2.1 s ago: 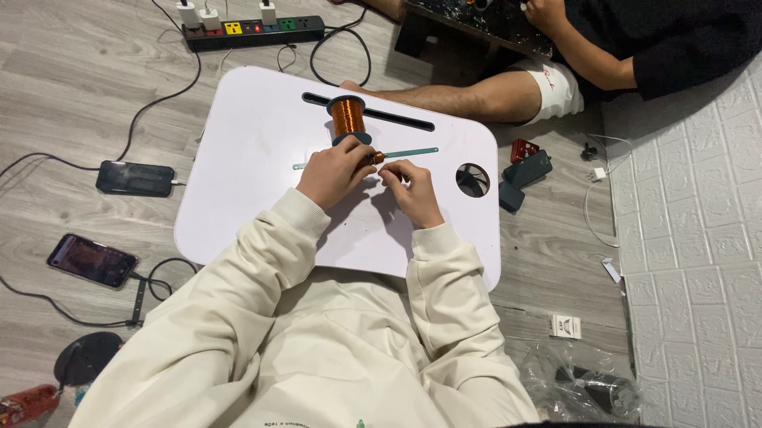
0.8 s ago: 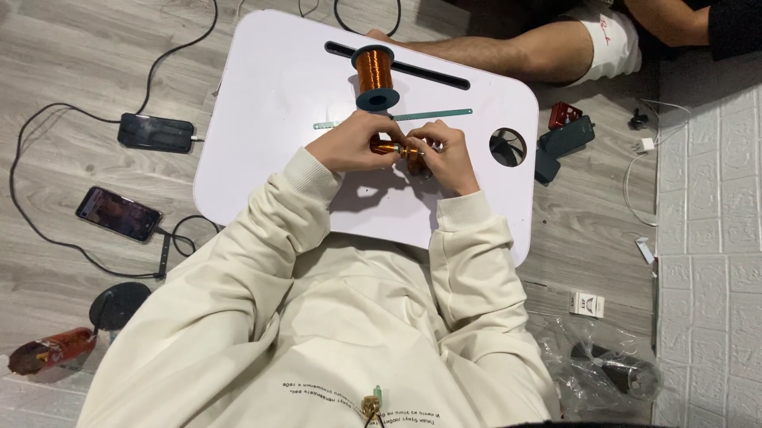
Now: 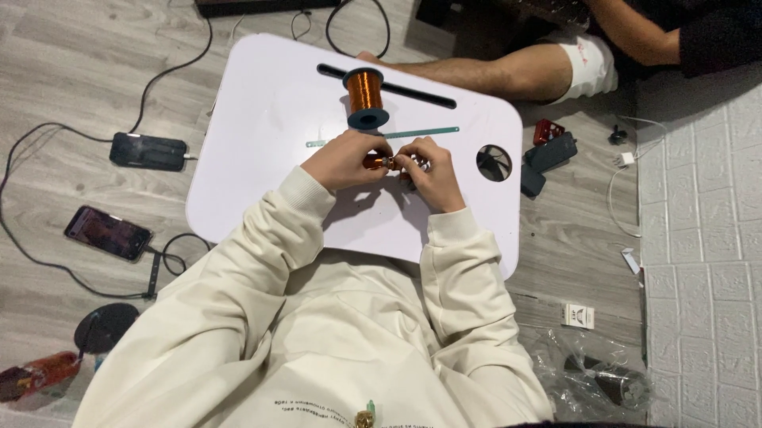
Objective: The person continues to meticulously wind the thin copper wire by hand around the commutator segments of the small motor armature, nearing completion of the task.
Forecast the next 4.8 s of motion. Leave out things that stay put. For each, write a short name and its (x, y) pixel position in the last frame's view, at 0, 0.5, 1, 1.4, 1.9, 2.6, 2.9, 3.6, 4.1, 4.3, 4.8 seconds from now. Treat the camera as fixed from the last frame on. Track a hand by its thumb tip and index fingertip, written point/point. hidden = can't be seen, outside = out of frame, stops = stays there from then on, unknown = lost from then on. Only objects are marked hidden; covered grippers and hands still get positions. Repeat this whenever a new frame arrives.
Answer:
copper-wound motor armature: (377, 162) (384, 136) (390, 146) (375, 166) (393, 131) (397, 133) (394, 153) (380, 151) (393, 146) (391, 160) (381, 167)
small ring-lobed metal core with copper wire: (407, 181) (398, 181) (383, 178) (392, 169) (404, 149) (400, 153) (386, 168) (394, 167) (400, 166) hidden hidden
left hand: (386, 171)/(389, 155) (386, 144)/(388, 127) (398, 151)/(401, 136) (386, 173)/(387, 164) (398, 148)/(396, 132) (400, 132)/(405, 122) (397, 146)/(403, 140) (392, 157)/(394, 146) (400, 148)/(406, 135) (398, 166)/(407, 154) (390, 176)/(397, 163)
right hand: (396, 155)/(396, 158) (394, 155)/(393, 157) (397, 152)/(394, 155) (396, 155)/(393, 155) (405, 148)/(403, 143) (408, 140)/(402, 140) (405, 147)/(400, 144) (397, 149)/(395, 150) stops

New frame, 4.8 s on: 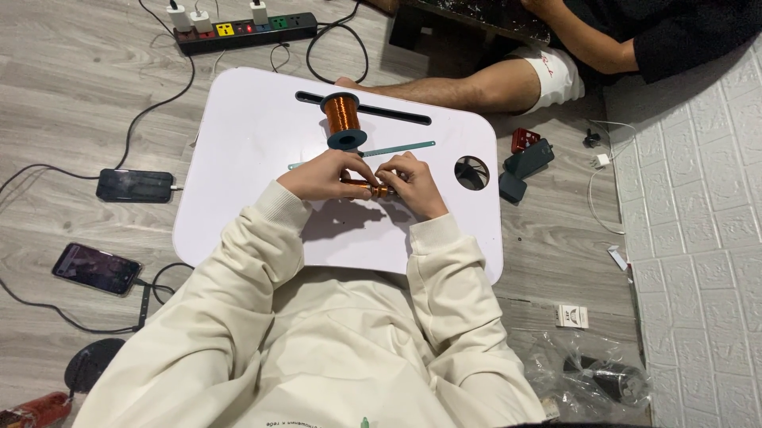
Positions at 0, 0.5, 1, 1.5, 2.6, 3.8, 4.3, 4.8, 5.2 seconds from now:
copper-wound motor armature: (362, 187) (363, 161) (368, 157) (366, 179) (366, 174) (363, 180) (362, 157) (366, 166) (368, 195)
small ring-lobed metal core with copper wire: hidden hidden (378, 206) (375, 206) (379, 200) (382, 194) (381, 187) (376, 181) (384, 174)
left hand: (371, 195)/(378, 182) (371, 170)/(371, 151) (376, 161)/(377, 144) (373, 187)/(378, 171) (378, 183)/(382, 166) (375, 188)/(377, 172) (369, 162)/(366, 145) (378, 171)/(377, 161) (379, 206)/(377, 198)

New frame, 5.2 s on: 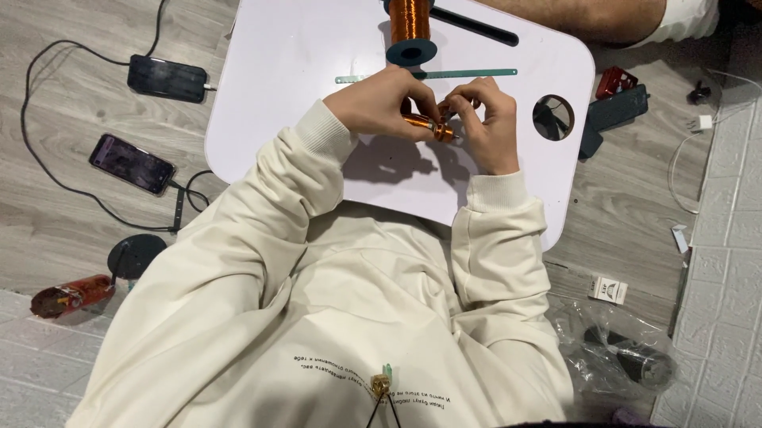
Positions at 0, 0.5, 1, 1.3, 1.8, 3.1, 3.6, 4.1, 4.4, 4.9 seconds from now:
copper-wound motor armature: (426, 125) (424, 80) (430, 98) (421, 122) (428, 87) (425, 95) (429, 73) (421, 104) (411, 115) (412, 120)
small ring-lobed metal core with copper wire: (449, 102) (464, 91) (448, 120) (449, 119) (450, 118) (452, 125) (449, 124) hidden hidden hidden
left hand: (437, 141)/(435, 131) (435, 88)/(434, 76) (446, 104)/(450, 94) (432, 135)/(431, 118) (436, 96)/(436, 76) (432, 106)/(434, 83) (442, 79)/(446, 61) (432, 105)/(436, 97) (423, 120)/(426, 113) (420, 127)/(425, 116)
right hand: (454, 97)/(448, 104) (452, 98)/(447, 105) (459, 97)/(454, 103) (447, 107)/(446, 112) (450, 96)/(446, 98) (453, 90)/(450, 93) (453, 93)/(444, 96) (447, 97)/(438, 99) (434, 99)/(430, 100) (437, 99)/(436, 103)

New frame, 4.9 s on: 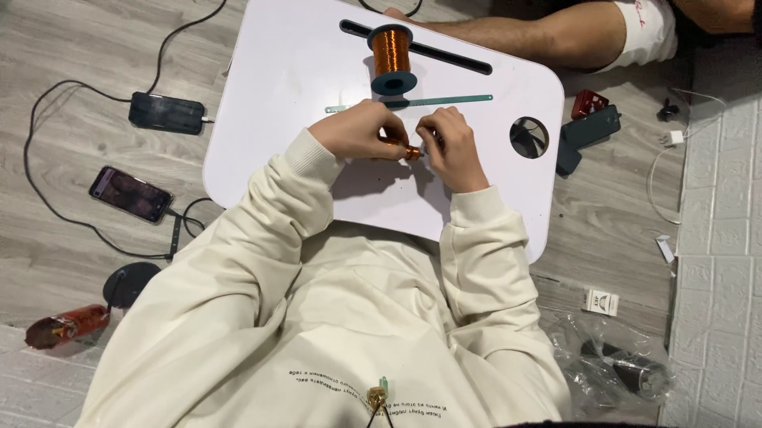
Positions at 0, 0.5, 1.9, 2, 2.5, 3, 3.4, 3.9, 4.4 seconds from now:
copper-wound motor armature: (396, 146) (399, 118) (400, 138) (402, 125) (410, 99) (410, 132) (401, 148) (398, 142) (405, 108)
small ring-lobed metal core with copper wire: hidden (432, 151) (407, 119) (407, 121) (410, 134) (418, 147) (416, 128) (416, 129) (415, 144)
left hand: (404, 153)/(408, 142) (408, 125)/(408, 107) (410, 151)/(412, 125) (414, 135)/(413, 111) (418, 103)/(422, 84) (419, 134)/(431, 126) (400, 162)/(407, 137) (401, 153)/(404, 138) (412, 121)/(409, 98)
right hand: (419, 127)/(418, 130) (422, 125)/(421, 126) (422, 126)/(419, 130) (427, 121)/(424, 126) (427, 120)/(422, 125) (439, 136)/(429, 126) (418, 143)/(422, 142) (417, 133)/(423, 138) (425, 124)/(423, 130)

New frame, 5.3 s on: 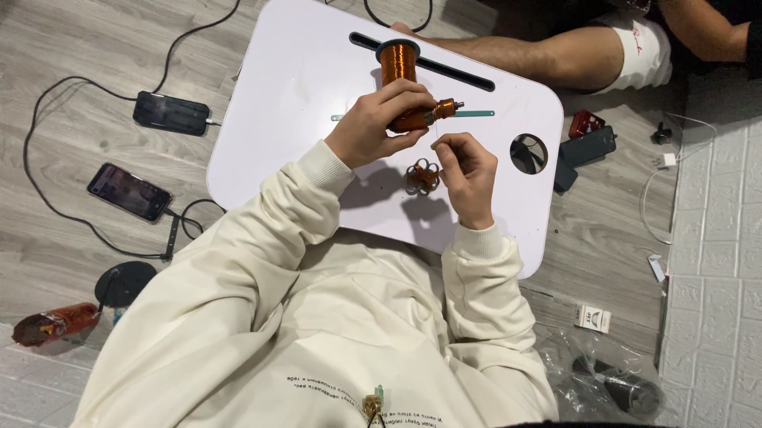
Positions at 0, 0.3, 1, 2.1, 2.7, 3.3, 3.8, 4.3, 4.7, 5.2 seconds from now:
copper-wound motor armature: (420, 117) (420, 120) (417, 158) (418, 121) (424, 122) (422, 128) (418, 153) (415, 142) (422, 128) (425, 122)
small ring-lobed metal core with copper wire: (421, 177) (421, 184) (423, 185) (429, 176) (432, 183) (430, 174) (440, 173) (440, 171) (433, 181) (436, 193)
left hand: (421, 129)/(433, 102) (428, 134)/(435, 101) (419, 169)/(431, 147) (424, 131)/(425, 105) (427, 131)/(437, 111) (429, 141)/(436, 111) (424, 165)/(432, 142) (418, 152)/(424, 130) (424, 140)/(429, 113) (427, 132)/(434, 107)

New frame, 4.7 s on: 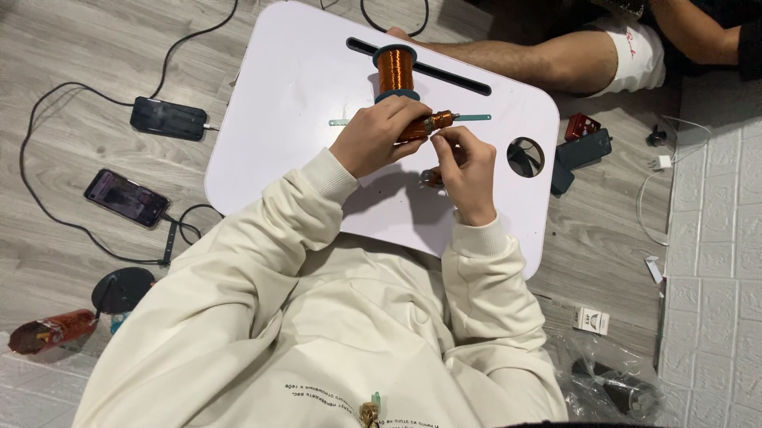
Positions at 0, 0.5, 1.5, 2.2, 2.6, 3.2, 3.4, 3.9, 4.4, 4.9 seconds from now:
copper-wound motor armature: (420, 126) (423, 120) (424, 123) (419, 151) (416, 162) (422, 139) (425, 138) (425, 139) (423, 159) (418, 159)
left hand: (423, 138)/(428, 111) (426, 130)/(433, 105) (432, 136)/(438, 106) (428, 162)/(441, 138) (416, 175)/(420, 154) (424, 151)/(432, 124) (425, 149)/(434, 122) (429, 150)/(437, 122) (428, 174)/(441, 150) (414, 173)/(422, 152)
right hand: (439, 134)/(432, 138) (440, 139)/(432, 142) (441, 141)/(433, 145) (443, 151)/(433, 145) (429, 147)/(430, 154) (446, 146)/(439, 148) (445, 149)/(438, 154) (437, 157)/(430, 164) (442, 143)/(438, 148) (438, 146)/(437, 154)

